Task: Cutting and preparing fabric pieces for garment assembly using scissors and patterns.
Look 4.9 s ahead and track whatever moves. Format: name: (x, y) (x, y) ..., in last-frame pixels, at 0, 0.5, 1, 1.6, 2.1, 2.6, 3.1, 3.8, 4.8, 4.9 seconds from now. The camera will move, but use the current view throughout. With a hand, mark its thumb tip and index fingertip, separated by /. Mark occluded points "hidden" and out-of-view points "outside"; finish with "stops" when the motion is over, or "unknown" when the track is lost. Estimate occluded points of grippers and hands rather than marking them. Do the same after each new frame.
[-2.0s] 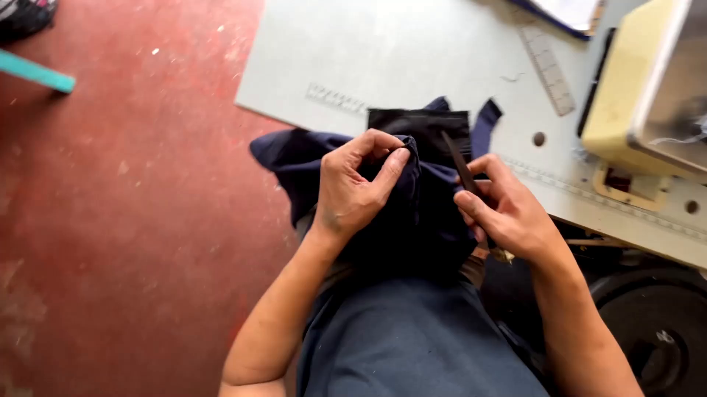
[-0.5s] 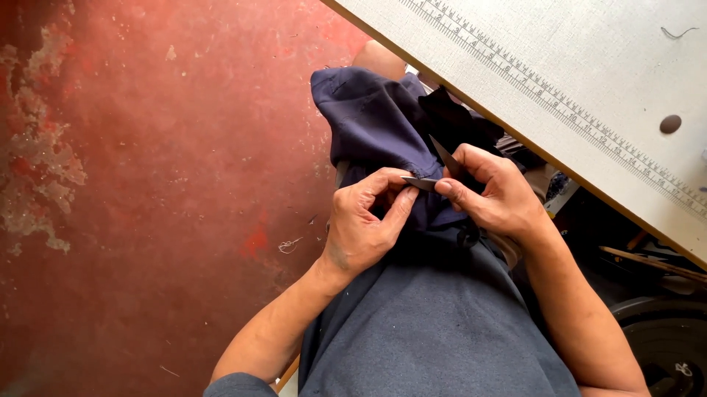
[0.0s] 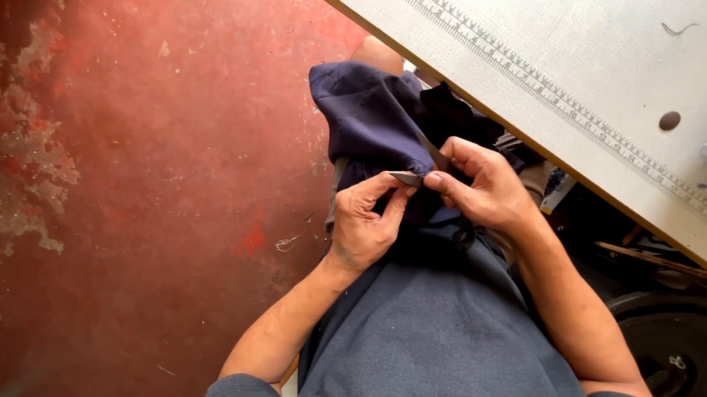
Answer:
large metal tailor's scissors: (451, 173) (449, 174) (446, 175) (453, 176) (446, 177) (517, 137) (571, 62) (602, 79) (487, 207) (487, 207)
left hand: (414, 180)/(423, 184) (406, 179)/(414, 174) (401, 186)/(408, 178) (389, 175)/(391, 167) (387, 173)/(390, 169) (398, 169)/(409, 155) (449, 165)/(434, 166) (451, 178)/(437, 173) (444, 194)/(428, 176) (438, 194)/(426, 176)
right hand: (424, 178)/(432, 182) (423, 177)/(431, 181) (422, 176)/(430, 181) (429, 183)/(440, 176) (422, 182)/(430, 173) (489, 136)/(511, 126) (542, 49)/(569, 43) (617, 140)/(630, 110) (510, 256)/(506, 228) (509, 259)/(508, 233)

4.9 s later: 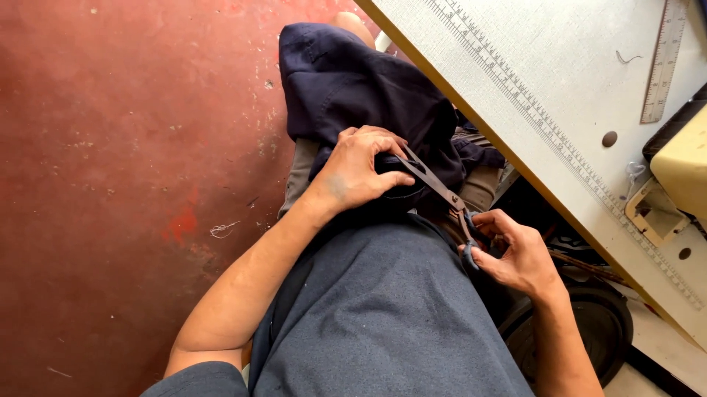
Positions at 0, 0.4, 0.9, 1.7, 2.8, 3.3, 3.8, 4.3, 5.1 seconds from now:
large metal tailor's scissors: (454, 201) (454, 197) (451, 195) (455, 208) (595, 98) (587, 97) (512, 162) (433, 167) (427, 159)
navy blue garment: (370, 105) (371, 107) (372, 107) (375, 109) (382, 111) (386, 110) (390, 107) (390, 108) (381, 106)
left hand: (413, 184)/(403, 164) (414, 184)/(408, 172) (420, 186)/(412, 174) (421, 191)/(414, 177) (422, 201)/(385, 161) (399, 178)/(393, 176) (399, 162)/(396, 165) (400, 158)/(398, 158) (396, 164)/(399, 159)
right hand: (471, 252)/(471, 227) (467, 243)/(471, 215) (467, 240)/(469, 212) (469, 252)/(471, 226) (584, 150)/(600, 139) (566, 77)/(602, 74) (493, 166)/(500, 154) (428, 165)/(426, 176) (401, 158)/(408, 168)

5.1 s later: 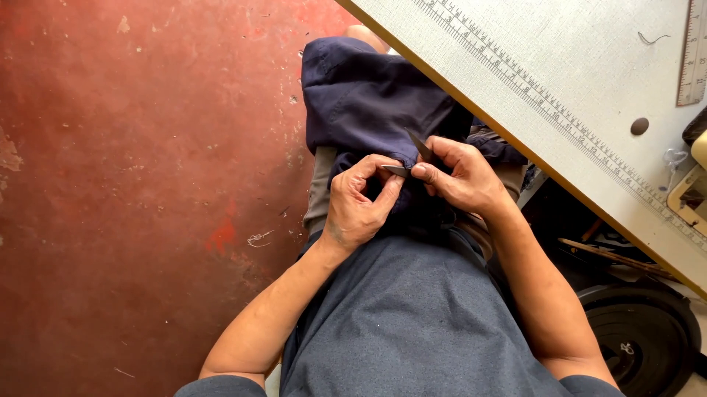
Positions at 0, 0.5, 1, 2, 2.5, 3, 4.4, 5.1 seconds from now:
large metal tailor's scissors: (437, 165) (430, 168) (426, 169) (427, 144) (441, 166) (459, 171) (444, 177) (443, 169)
navy blue garment: (384, 119) (384, 119) (380, 119) (351, 135) (369, 135) (380, 131) (382, 135) (356, 149)
left hand: (403, 173)/(405, 168) (401, 181)/(404, 176) (391, 179)/(395, 176) (416, 183)/(408, 194) (415, 134)/(417, 139) (415, 152)/(417, 150) (412, 174)/(415, 169) (417, 167)/(416, 176)
right hand: (411, 166)/(420, 175) (403, 170)/(414, 179) (399, 174)/(408, 180) (409, 148)/(409, 149) (428, 157)/(428, 174) (446, 167)/(452, 175) (426, 172)/(432, 181) (436, 168)/(449, 182)

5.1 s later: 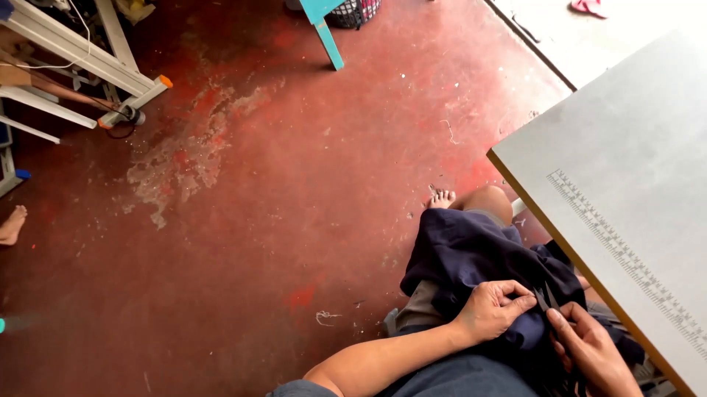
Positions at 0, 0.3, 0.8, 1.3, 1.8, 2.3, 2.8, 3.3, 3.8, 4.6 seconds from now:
large metal tailor's scissors: (555, 315) (562, 315) (566, 316) (574, 320) (564, 330) (581, 346) (578, 343) (566, 338) (589, 345) (558, 340)
navy blue garment: (486, 265) (483, 259) (484, 259) (475, 258) (485, 269) (511, 267) stops
left hand: (536, 299)/(532, 307) (539, 301)/(536, 304) (538, 308)/(535, 307) (534, 304)/(532, 306) (541, 310)/(546, 313) (551, 318)/(556, 314) (553, 322)/(557, 322) (549, 327)/(550, 327) (519, 335)/(523, 337) (532, 331)/(538, 325)
right hand: (548, 311)/(558, 330) (562, 316)/(565, 334) (563, 317)/(568, 336) (565, 320)/(567, 339) (558, 327)/(567, 340) (566, 337)/(573, 342) (555, 331)/(562, 337) (550, 328)/(554, 334) (584, 342)/(575, 352) (532, 332)/(544, 333)

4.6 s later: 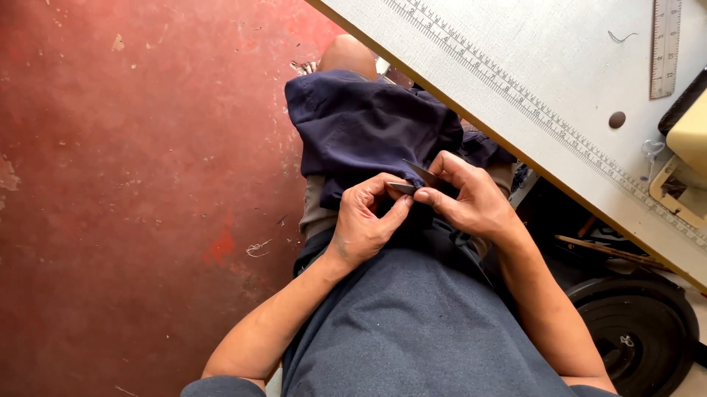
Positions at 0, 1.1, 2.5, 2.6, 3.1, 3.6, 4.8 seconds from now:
large metal tailor's scissors: (441, 187) (428, 185) (436, 165) (436, 166) (441, 180) (429, 178) hidden
navy blue garment: (376, 135) (375, 135) (373, 132) (373, 131) (372, 133) (371, 130) (354, 139)
left hand: (411, 197)/(415, 188) (399, 198)/(404, 188) (390, 180)/(395, 180) (390, 179)/(393, 176) (393, 185)/(395, 179) (395, 188)/(395, 185) (354, 143)/(351, 142)
right hand: (416, 192)/(427, 187) (404, 193)/(413, 187) (412, 164)/(411, 157) (432, 163)/(426, 167) (415, 179)/(425, 179) (404, 179)/(415, 183) unknown

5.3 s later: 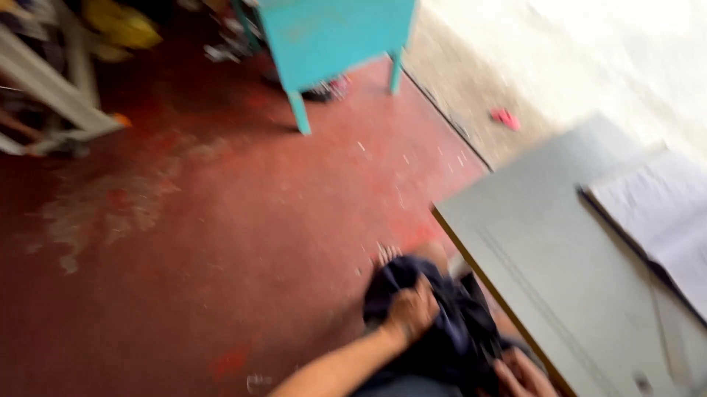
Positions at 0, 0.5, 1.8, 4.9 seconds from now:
large metal tailor's scissors: hidden (618, 315) (471, 213) outside
navy blue garment: (433, 325) (419, 253) (522, 142) hidden
left hand: (429, 293)/(424, 279) (381, 188)/(383, 190) (263, 160)/(263, 162) unknown

